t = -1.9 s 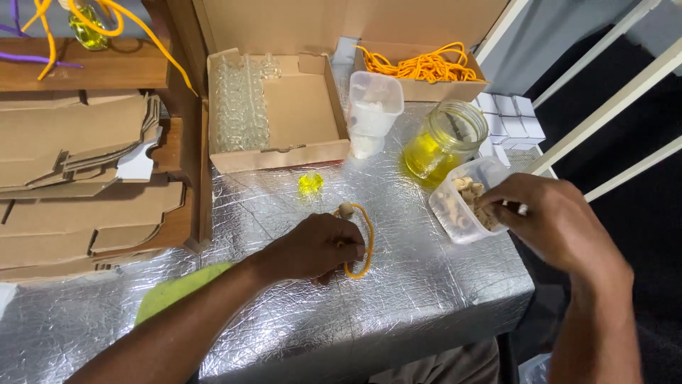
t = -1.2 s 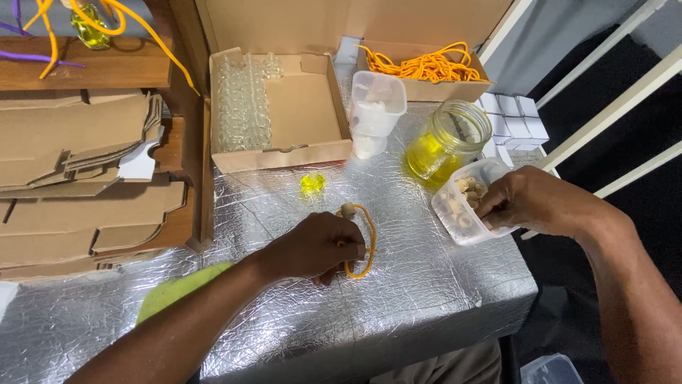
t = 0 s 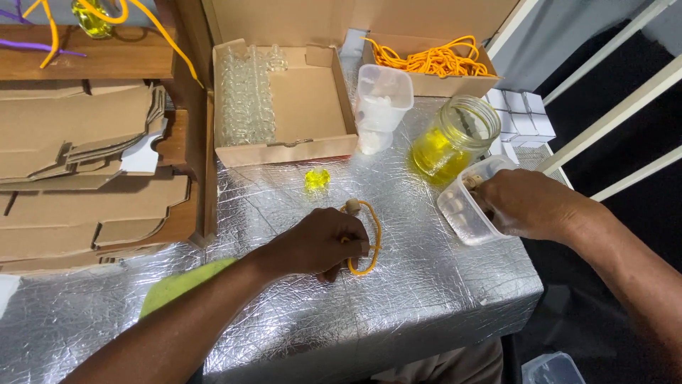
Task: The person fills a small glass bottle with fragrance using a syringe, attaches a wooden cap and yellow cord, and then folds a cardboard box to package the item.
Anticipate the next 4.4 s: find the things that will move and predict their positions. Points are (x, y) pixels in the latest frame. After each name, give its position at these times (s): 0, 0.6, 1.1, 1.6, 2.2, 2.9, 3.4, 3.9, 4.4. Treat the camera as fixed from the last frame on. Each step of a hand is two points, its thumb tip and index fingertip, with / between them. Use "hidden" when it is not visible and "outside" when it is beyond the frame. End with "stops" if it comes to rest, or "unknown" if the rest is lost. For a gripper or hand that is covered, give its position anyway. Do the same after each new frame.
small wooden bead: hidden hidden hidden (415, 234) (390, 233) (386, 233) (384, 234) (376, 240) hidden
left hand: (366, 249)/(366, 260) (366, 246)/(362, 260) (367, 246)/(360, 260) (372, 230)/(372, 240) (369, 236)/(377, 243) (366, 235)/(376, 242) (365, 231)/(374, 248) (374, 239)/(374, 241) (388, 232)/(392, 227)
right hand: (493, 213)/(486, 212) (490, 215)/(489, 215) (507, 221)/(500, 224) (418, 242)/(410, 235) (390, 244)/(391, 229) (385, 243)/(388, 231) (383, 244)/(386, 235) (387, 242)/(380, 235) (401, 225)/(394, 223)

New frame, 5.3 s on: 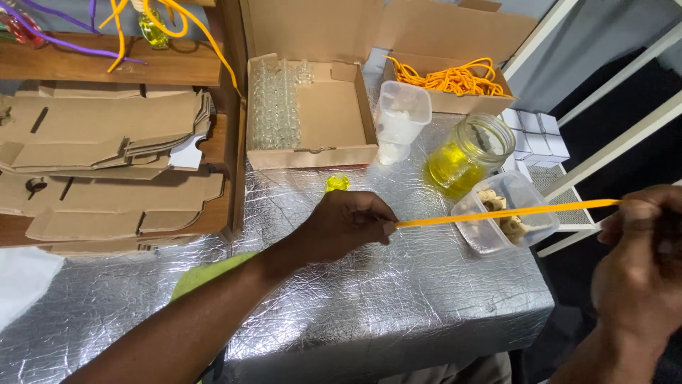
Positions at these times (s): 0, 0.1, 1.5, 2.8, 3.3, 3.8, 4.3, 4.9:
orange-yellow cord with wooden cap: (496, 214) (476, 211) (397, 224) (401, 215) (395, 218) (383, 219) (402, 230) (385, 226)
left hand: (393, 231)/(396, 226) (388, 224)/(391, 221) (375, 229)/(389, 189) (380, 228)/(387, 215) (377, 230)/(384, 220) (377, 221)/(383, 215) (378, 227)/(386, 213) (375, 222)/(378, 218)
right hand: (639, 200)/(625, 213) (588, 208)/(581, 207) (386, 236)/(385, 217) (393, 220)/(392, 214) (390, 221)/(391, 218) (394, 220)/(385, 215) (390, 227)/(386, 224) (394, 219)/(390, 219)

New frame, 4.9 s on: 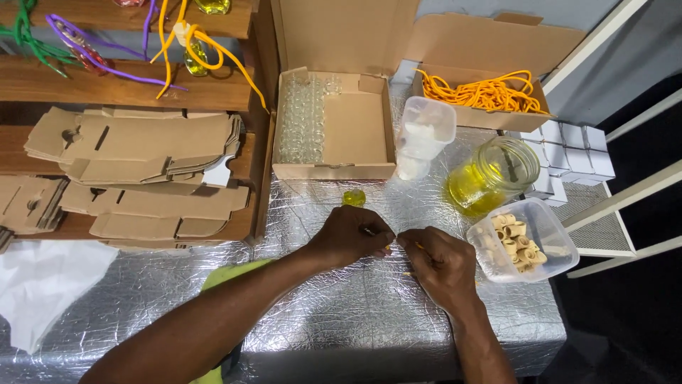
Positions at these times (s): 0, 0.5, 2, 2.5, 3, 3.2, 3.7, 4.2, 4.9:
orange-yellow cord with wooden cap: (396, 244) (400, 237) (374, 198) (387, 200) (384, 203) (377, 202) stops
left hand: (387, 239)/(391, 234) (390, 235)/(392, 218) (358, 213)/(365, 200) (356, 207)/(369, 193) (356, 209)/(369, 193) (359, 204)/(373, 187) (358, 207)/(369, 192) stops
right hand: (404, 239)/(401, 238) (388, 250)/(391, 228) (376, 203)/(359, 192) (377, 203)/(373, 194) (372, 206)/(377, 198) (371, 209)/(364, 186) (373, 206)/(369, 194) (376, 205)/(374, 196) (374, 204)/(369, 189)

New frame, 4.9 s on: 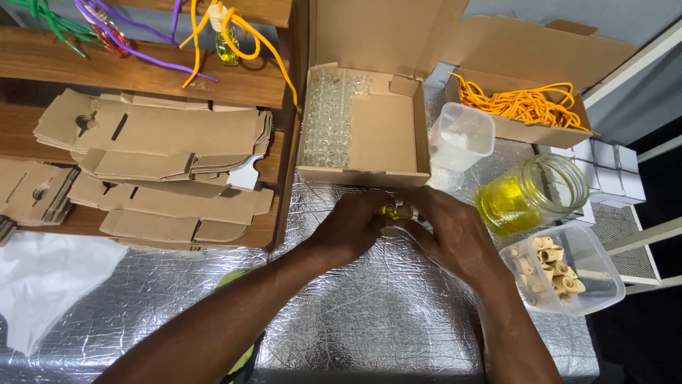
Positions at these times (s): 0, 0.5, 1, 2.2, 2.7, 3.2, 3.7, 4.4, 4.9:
orange-yellow cord with wooden cap: (406, 212) (401, 216) (405, 214) (426, 209) (406, 196) (416, 212) (415, 226) (413, 247) hidden
brown and white cardboard box blank: (158, 133) (158, 133) (158, 133) (158, 133) (158, 133) (158, 133) (156, 137) (425, 118) (438, 220)
left hand: (388, 216)/(401, 202) (384, 218)/(394, 206) (387, 217)/(397, 209) (404, 212)/(407, 198) (391, 212)/(390, 184) (392, 203)/(392, 186) (386, 194)/(380, 200) (360, 199)/(378, 187) (390, 280)/(421, 166)
right hand: (406, 217)/(402, 200) (402, 215)/(404, 222) (402, 210)/(396, 203) (472, 203)/(466, 198) (432, 193)/(434, 170) (192, 167)/(179, 157) (162, 176)/(171, 171) (484, 148)/(479, 151) (435, 252)/(458, 235)

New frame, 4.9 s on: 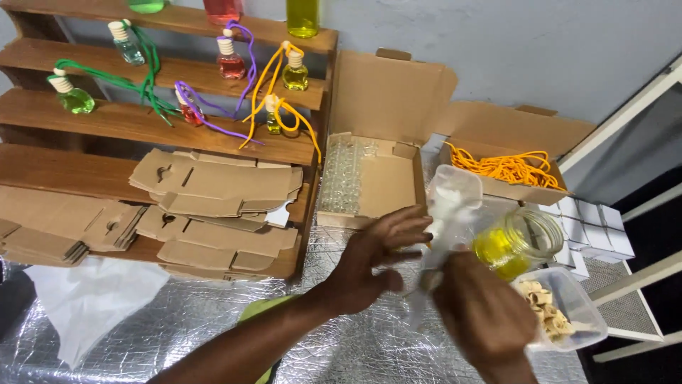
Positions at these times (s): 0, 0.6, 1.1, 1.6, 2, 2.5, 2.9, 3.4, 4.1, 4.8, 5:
brown and white cardboard box blank: (437, 256) (407, 255) (414, 269) (407, 282) (406, 283) (407, 283) (416, 261) (420, 260) (414, 261) (417, 279) (415, 284)
left hand: (399, 287)/(421, 210) (378, 224)/(386, 198) (404, 245)/(409, 203) (407, 244)/(409, 229) (410, 242)/(410, 230) (389, 236)/(401, 220) (391, 229)/(396, 202) (411, 250)/(411, 238) (388, 239)/(383, 199) (404, 244)/(410, 210) (400, 239)/(415, 217)
right hand: (434, 277)/(451, 263) (445, 235)/(452, 214) (449, 240)/(446, 222) (453, 245)/(452, 233) (449, 246)/(459, 217) (441, 254)/(444, 215) (445, 245)/(448, 219) (454, 239)/(449, 219) (440, 249)/(436, 222) (445, 253)/(453, 216) (447, 250)/(442, 224)

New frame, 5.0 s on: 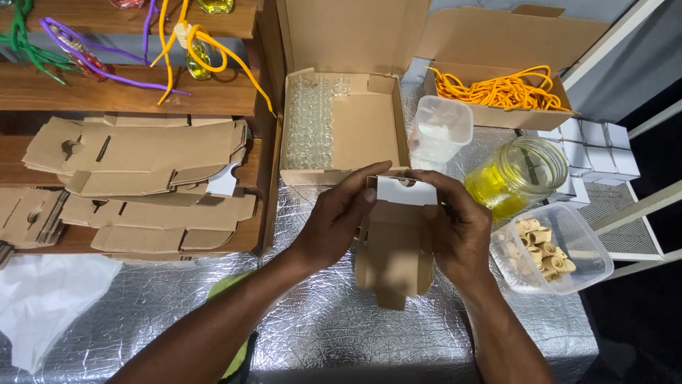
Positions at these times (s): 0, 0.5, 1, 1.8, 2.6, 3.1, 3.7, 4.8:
brown and white cardboard box blank: (396, 239) (401, 247) (407, 245) (419, 276) (417, 289) (415, 284) (408, 278) (415, 286)
left hand: (370, 194)/(388, 165) (378, 198)/(393, 170) (389, 217)/(406, 178) (375, 264)/(388, 255) (365, 266)/(385, 251) (364, 266)/(382, 249) (366, 267)/(384, 245) (367, 272)/(384, 255)
right hand: (425, 201)/(419, 170) (420, 196)/(410, 170) (381, 271)/(407, 157) (405, 347)/(404, 276) outside/(461, 305) outside/(420, 312) (425, 357)/(408, 291) (426, 318)/(436, 310)

